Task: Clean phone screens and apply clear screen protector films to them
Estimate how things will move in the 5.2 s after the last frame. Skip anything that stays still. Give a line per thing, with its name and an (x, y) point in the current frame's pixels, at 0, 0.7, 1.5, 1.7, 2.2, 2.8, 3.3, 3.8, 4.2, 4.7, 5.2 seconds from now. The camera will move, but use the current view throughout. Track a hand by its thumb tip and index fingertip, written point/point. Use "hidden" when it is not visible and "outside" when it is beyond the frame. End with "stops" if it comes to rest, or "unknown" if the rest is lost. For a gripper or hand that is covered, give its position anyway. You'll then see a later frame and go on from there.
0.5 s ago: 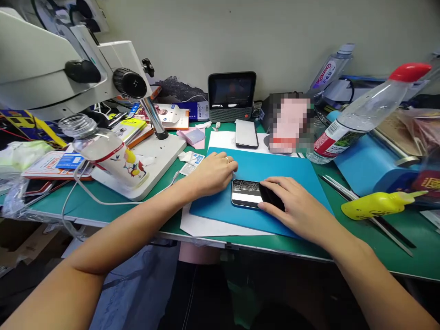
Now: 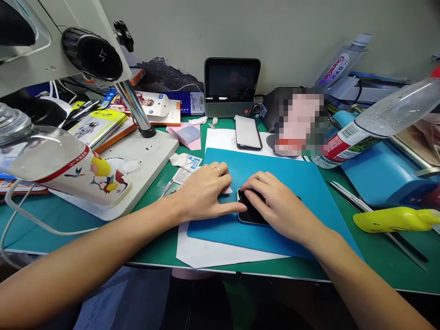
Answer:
white cleaning wipe: (226, 190) hidden hidden hidden hidden (235, 197) stops
clear screen protector with black rim: (258, 210) (266, 207) (271, 208) stops
left hand: (247, 208)/(225, 194) (245, 226)/(244, 189) (243, 223)/(245, 190) (243, 223)/(246, 190) (244, 224)/(246, 191) (244, 223)/(248, 193) (244, 225)/(247, 192) (244, 224)/(248, 194) stops
right hand: (248, 189)/(240, 196) (251, 191)/(240, 194) (248, 191)/(239, 193) (248, 191)/(240, 193) (248, 192)/(239, 192) (250, 194)/(242, 194) (247, 192)/(242, 194) (243, 194)/(242, 196) (240, 196)/(243, 195) (244, 194)/(246, 197) (244, 195)/(246, 199)

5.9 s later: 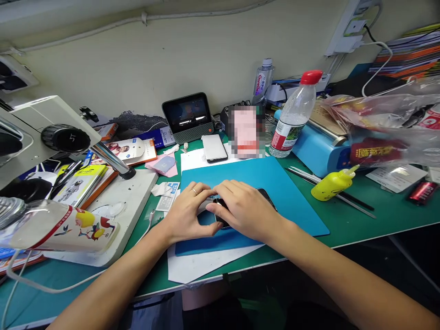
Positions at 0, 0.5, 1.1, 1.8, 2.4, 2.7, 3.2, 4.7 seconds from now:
white cleaning wipe: (202, 206) (202, 206) (202, 206) (198, 206) (201, 201) (202, 201) (214, 211) (230, 221)
clear screen protector with black rim: (241, 204) (233, 190) (229, 175) (223, 176) (229, 177) stops
left hand: (219, 223)/(221, 197) (210, 200)/(208, 186) (211, 191)/(210, 181) (199, 199)/(200, 190) (197, 193)/(199, 195) (192, 195)/(193, 196) (206, 210)/(211, 201) (221, 223)/(219, 217)
right hand: (207, 206)/(214, 199) (245, 202)/(236, 179) (246, 161)/(239, 168) (226, 185)/(222, 159) (271, 214)/(263, 195) (264, 212)/(257, 187) (263, 226)/(256, 185) (260, 224)/(255, 187)

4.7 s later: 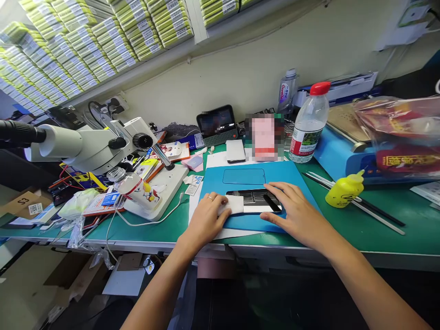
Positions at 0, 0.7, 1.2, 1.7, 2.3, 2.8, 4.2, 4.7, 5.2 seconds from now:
white cleaning wipe: (233, 204) (235, 208) (236, 206) (239, 212) (232, 204) (237, 199) (236, 208) (244, 200) (276, 200)
left hand: (229, 208)/(228, 204) (231, 210)/(231, 212) (233, 212)/(235, 215) (242, 224)/(246, 219) (245, 225)/(235, 200) (253, 215)/(240, 193) (236, 217)/(234, 200) (245, 207)/(245, 194) (285, 212)/(280, 197)
right hand: (260, 213)/(263, 185) (260, 212)/(261, 188) (257, 232)/(248, 200) (255, 234)/(249, 203) (275, 194)/(270, 180) (282, 193)/(270, 182) (283, 188)/(269, 182) (300, 183)/(273, 180) (295, 185)/(271, 181)

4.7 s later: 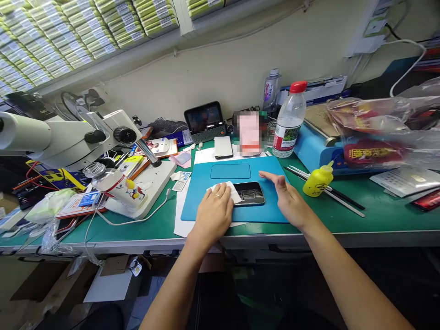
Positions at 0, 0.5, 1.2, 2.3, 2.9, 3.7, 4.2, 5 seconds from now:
white cleaning wipe: (230, 192) (259, 191) (223, 200) (227, 205) (241, 190) (230, 200) (225, 196) (254, 194)
left hand: (231, 199)/(231, 187) (267, 201)/(264, 188) (229, 209)/(223, 193) (233, 217)/(227, 198) (257, 201)/(239, 184) (237, 212)/(229, 194) (232, 207)/(224, 188) (269, 207)/(259, 186)
right hand: (280, 173)/(257, 172) (275, 175)/(256, 173) (272, 177)/(253, 174) (283, 174)/(257, 172) (280, 173)/(256, 174) (264, 178)/(254, 174) (266, 186)/(253, 175) (259, 203)/(263, 165)

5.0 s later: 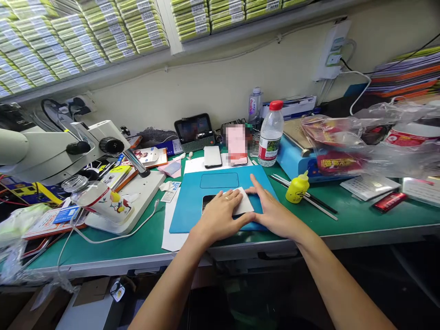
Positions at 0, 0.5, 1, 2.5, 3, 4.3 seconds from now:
white cleaning wipe: (241, 202) (247, 210) (212, 224) (250, 201) (195, 210) (248, 203)
left hand: (255, 214)/(246, 194) (250, 228)/(246, 206) (215, 237)/(209, 211) (251, 212)/(248, 195) (207, 222)/(210, 203) (263, 227)/(253, 202)
right hand: (246, 211)/(248, 173) (244, 216)/(248, 174) (242, 213)/(245, 176) (258, 186)/(253, 175) (244, 195)/(242, 183) (258, 195)/(246, 184)

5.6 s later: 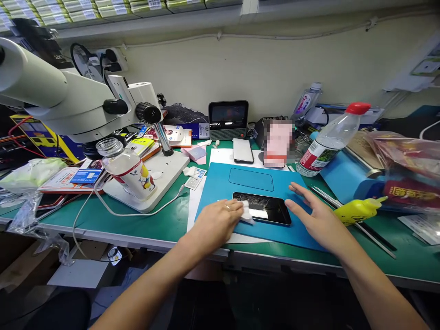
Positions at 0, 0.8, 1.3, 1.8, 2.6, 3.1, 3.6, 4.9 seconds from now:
white cleaning wipe: (244, 213) (202, 183) stops
clear screen protector with black rim: (251, 180) (251, 177) (254, 183) (258, 182) (262, 184) (265, 188) (262, 201) (263, 207)
left hand: (240, 216)/(249, 215) (247, 186)/(245, 163) (245, 188)/(252, 167) (250, 187)/(262, 168) (253, 183)/(264, 165) (253, 203)/(259, 171) (255, 217)/(261, 184) (253, 221)/(254, 193)
right hand: (286, 197)/(288, 181) (264, 189)/(263, 164) (266, 190)/(264, 163) (285, 164)/(273, 162) (285, 171)/(267, 175) (281, 204)/(276, 174) (280, 216)/(275, 183) (282, 220)/(279, 187)

